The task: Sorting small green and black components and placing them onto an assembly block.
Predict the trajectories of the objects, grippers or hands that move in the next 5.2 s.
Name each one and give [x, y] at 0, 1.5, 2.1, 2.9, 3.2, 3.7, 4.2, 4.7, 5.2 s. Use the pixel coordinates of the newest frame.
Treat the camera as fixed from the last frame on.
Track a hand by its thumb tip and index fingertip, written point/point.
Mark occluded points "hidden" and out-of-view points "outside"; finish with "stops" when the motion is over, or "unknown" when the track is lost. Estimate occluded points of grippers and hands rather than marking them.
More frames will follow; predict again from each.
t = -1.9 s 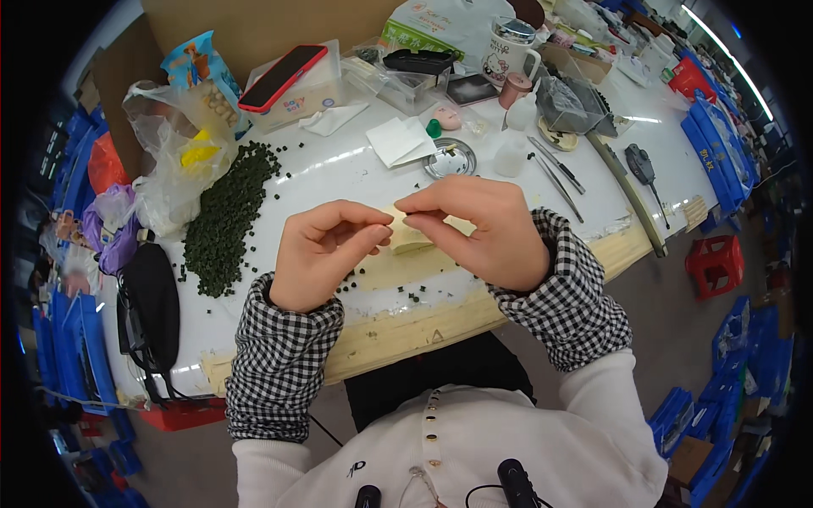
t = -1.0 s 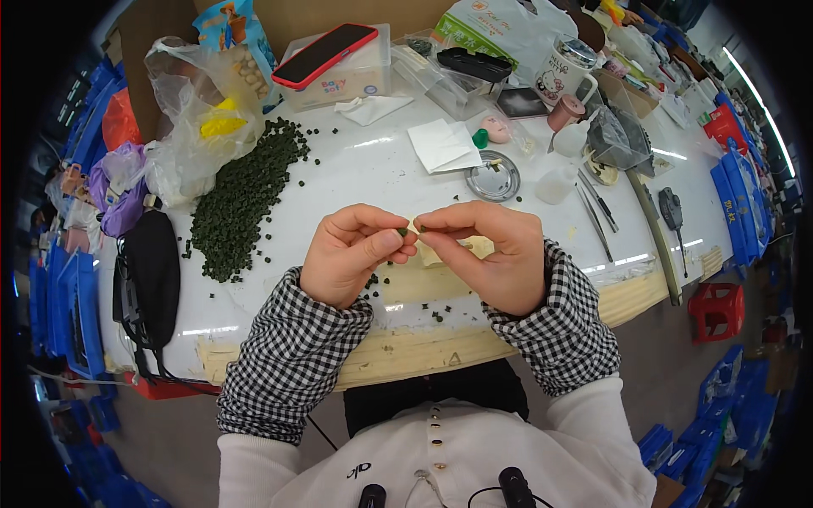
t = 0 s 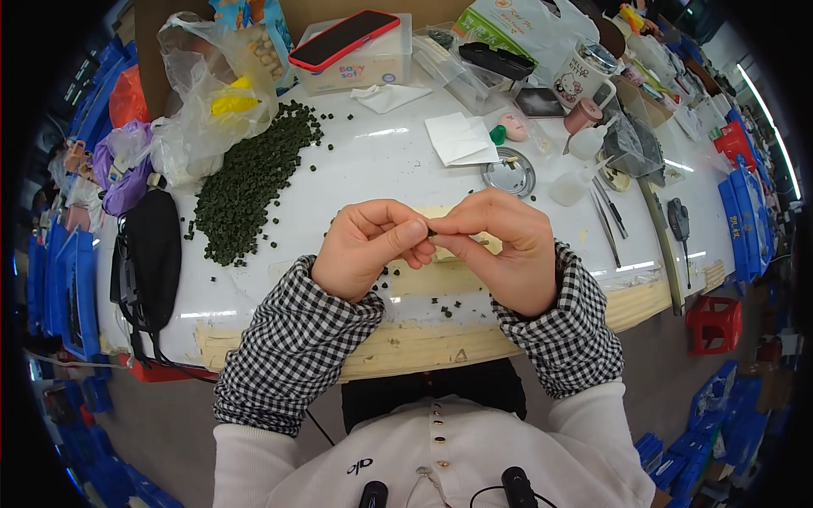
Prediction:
small dark green component: [428, 231] [416, 208] [419, 213] [440, 230] [440, 235] [442, 241] [443, 241] [440, 237] [440, 233]
left hand: [413, 223]/[422, 232] [404, 221]/[411, 200] [407, 223]/[413, 206] [426, 240]/[434, 224] [428, 244]/[434, 230] [424, 249]/[436, 235] [427, 248]/[437, 234] [427, 244]/[433, 230] [422, 242]/[432, 226]
right hand: [444, 239]/[438, 221] [441, 235]/[425, 210] [443, 237]/[424, 213] [488, 245]/[492, 227] [507, 238]/[515, 222] [476, 227]/[476, 221] [476, 228]/[477, 221] [473, 226]/[482, 222] [492, 210]/[498, 206]

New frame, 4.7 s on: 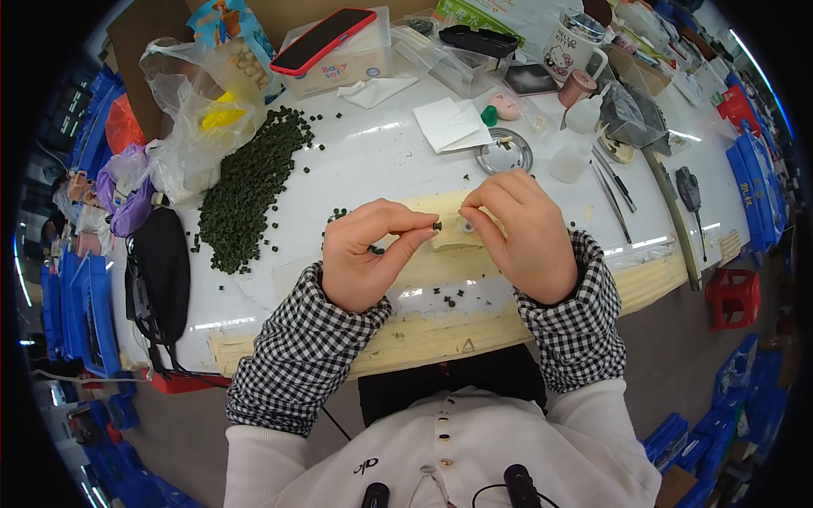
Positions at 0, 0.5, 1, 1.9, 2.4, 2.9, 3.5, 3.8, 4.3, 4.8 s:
small dark green component: [437, 226] [436, 222] [420, 210] [420, 216] [421, 217] [422, 218] [425, 224] [442, 257] hidden hidden
small dark green cap: hidden hidden hidden hidden hidden hidden hidden [502, 187] [499, 269] hidden
left hand: [425, 235]/[429, 220] [420, 233]/[427, 216] [405, 224]/[410, 205] [407, 228]/[412, 208] [408, 229]/[413, 208] [407, 230]/[414, 207] [410, 234]/[418, 211] [429, 264]/[437, 251] [418, 264]/[425, 253] [397, 249]/[394, 237]
right hand: [470, 212]/[479, 207] [486, 193]/[492, 188] [452, 234]/[434, 204] [449, 245]/[424, 213] [449, 245]/[424, 213] [451, 247]/[426, 216] [451, 250]/[427, 220] [516, 207]/[510, 182] [514, 274]/[510, 264] [512, 286]/[503, 270]

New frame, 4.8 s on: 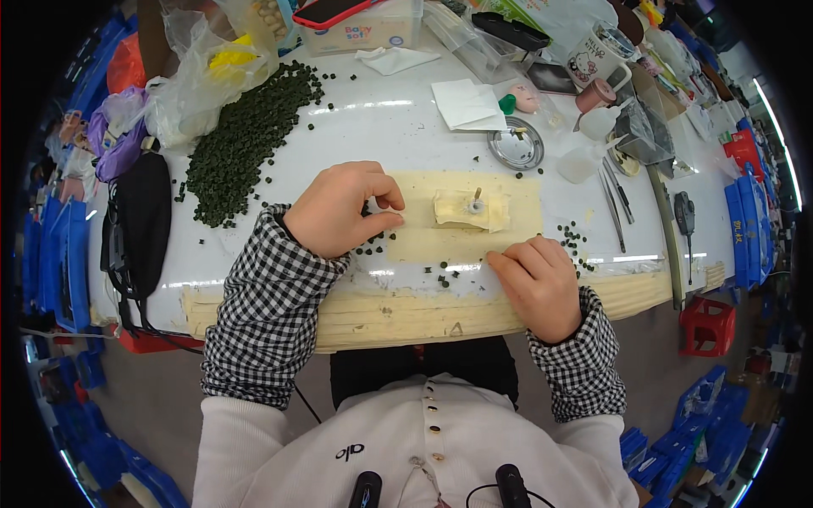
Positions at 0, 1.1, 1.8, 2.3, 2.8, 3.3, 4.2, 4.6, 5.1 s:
thin metal needle applicator: [478, 196] hidden hidden hidden hidden hidden hidden [481, 199] [503, 193]
small dark green component: hidden [425, 195] [432, 205] [436, 206] [429, 197] [428, 182] [424, 182] [428, 185] [445, 206]
left hand: [395, 220]/[395, 207] [411, 199]/[431, 183] [417, 204]/[426, 194] [415, 210]/[424, 199] [417, 206]/[424, 186] [412, 199]/[421, 174] [410, 195]/[417, 174] [411, 194]/[418, 181] [428, 218]/[440, 200]
right hand: [507, 275]/[501, 258] [454, 215]/[450, 196] [454, 214]/[443, 189] [451, 215]/[439, 192] [447, 215]/[437, 192] [447, 211]/[434, 183] [450, 210]/[436, 180] [492, 188]/[496, 176] [527, 184]/[525, 171]

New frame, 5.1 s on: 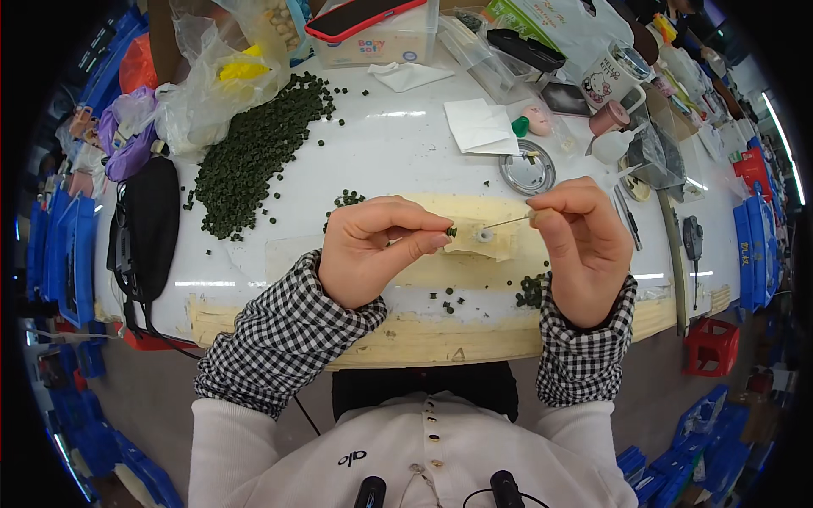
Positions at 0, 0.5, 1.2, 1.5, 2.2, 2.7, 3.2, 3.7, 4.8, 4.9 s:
thin metal needle applicator: [509, 221] [483, 236] [491, 220] hidden hidden hidden [483, 231] stops
small dark green component: [451, 231] [459, 245] [459, 243] [451, 233] [443, 219] [444, 221] [448, 291] stops
left hand: [434, 243]/[447, 226] [436, 256]/[451, 238] [437, 256]/[451, 238] [435, 246]/[446, 227] [430, 238]/[440, 216] [428, 231]/[438, 217] [430, 294]/[437, 285] [396, 259]/[391, 250] [360, 167]/[377, 141] [390, 190]/[411, 177]
right hand: [534, 215]/[533, 201] [498, 227]/[489, 217] [507, 205]/[515, 205] [493, 216]/[498, 203] [471, 253]/[452, 216] [475, 252]/[458, 218] [533, 291]/[536, 282] [524, 287]/[520, 276] [532, 287]/[536, 272] [513, 274]/[512, 260]

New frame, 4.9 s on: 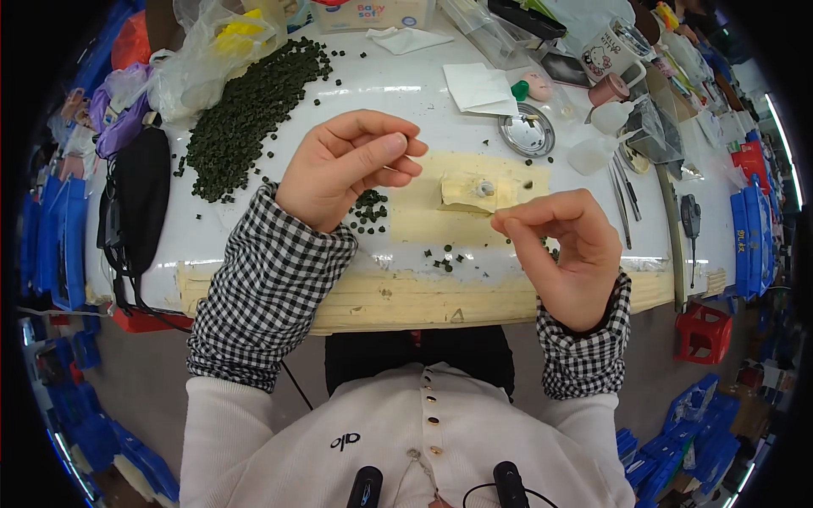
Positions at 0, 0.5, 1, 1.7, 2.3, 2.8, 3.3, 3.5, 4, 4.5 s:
small dark green component: hidden hidden [391, 123] [411, 144] [432, 167] [447, 192] [454, 204] [455, 207] [457, 208] [448, 189]
small dark green cap: hidden [438, 122] hidden hidden hidden [477, 200] [467, 202] [463, 205] [460, 207] hidden
left hand: [388, 139]/[409, 128] [345, 112]/[362, 96] [375, 125]/[389, 114] [385, 135]/[405, 122] [409, 168]/[433, 160] [430, 194]/[448, 181] [437, 210]/[444, 196] [437, 214]/[441, 200] [434, 217]/[444, 203] [428, 198]/[439, 181]
right hand: [516, 227]/[515, 212] [545, 180]/[547, 166] [460, 130]/[442, 121] [456, 127]/[454, 123] [503, 178]/[495, 160] [480, 218]/[475, 195] [469, 216]/[470, 195] [467, 217]/[467, 195] [464, 227]/[459, 194] [461, 220]/[449, 187]

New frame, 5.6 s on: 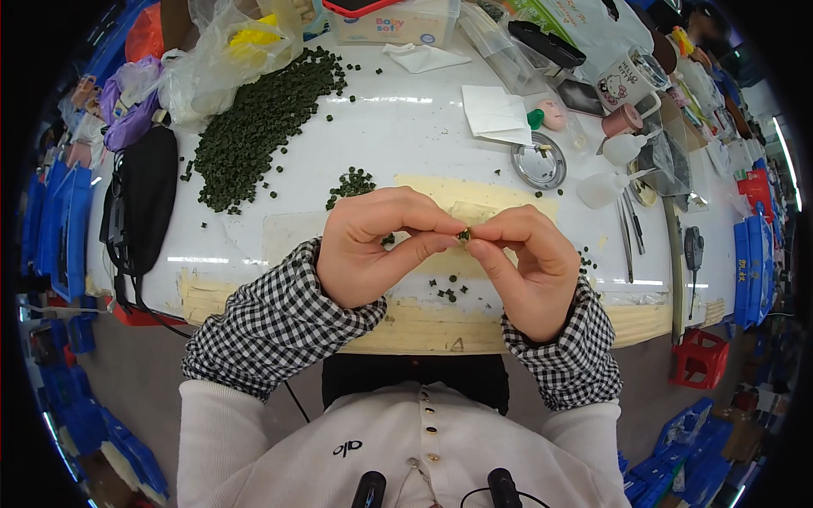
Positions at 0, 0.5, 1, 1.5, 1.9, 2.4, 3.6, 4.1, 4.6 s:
small dark green component: [464, 235] [464, 238] [463, 238] [461, 230] [462, 231] [465, 235] [465, 237] [457, 214] [456, 216]
left hand: [441, 242]/[455, 227] [442, 245]/[456, 228] [442, 245]/[454, 232] [438, 237]/[453, 223] [437, 239]/[452, 225] [440, 243]/[455, 229] [441, 244]/[456, 229] [439, 228]/[449, 211] [438, 228]/[449, 210]
right hand: [472, 249]/[475, 233] [472, 251]/[474, 234] [474, 249]/[476, 235] [524, 214]/[531, 195] [503, 234]/[510, 217] [508, 222]/[515, 206] [516, 202]/[527, 203] [484, 242]/[485, 213] [470, 247]/[463, 213]

